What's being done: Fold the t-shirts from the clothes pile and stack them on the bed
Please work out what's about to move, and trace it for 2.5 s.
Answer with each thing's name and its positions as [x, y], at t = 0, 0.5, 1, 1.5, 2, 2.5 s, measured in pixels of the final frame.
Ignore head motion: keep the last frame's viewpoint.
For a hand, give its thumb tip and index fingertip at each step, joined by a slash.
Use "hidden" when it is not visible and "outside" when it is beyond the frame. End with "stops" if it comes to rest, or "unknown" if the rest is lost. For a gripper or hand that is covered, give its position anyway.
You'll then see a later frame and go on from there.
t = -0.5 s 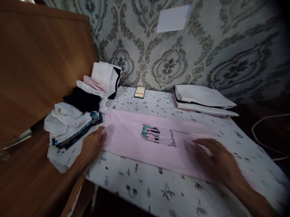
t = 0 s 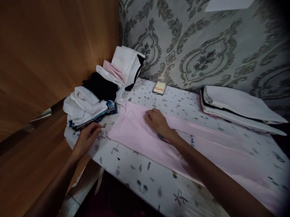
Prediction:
left hand: [102, 128]/[102, 128] [109, 132]/[106, 137] [107, 135]/[107, 136] [109, 134]/[110, 131] [107, 134]/[108, 130] [123, 155]/[122, 133]
right hand: [146, 116]/[146, 117] [145, 116]/[146, 117] [144, 116]/[143, 116] [129, 150]/[126, 147] [123, 149]/[118, 139] [126, 152]/[122, 141]

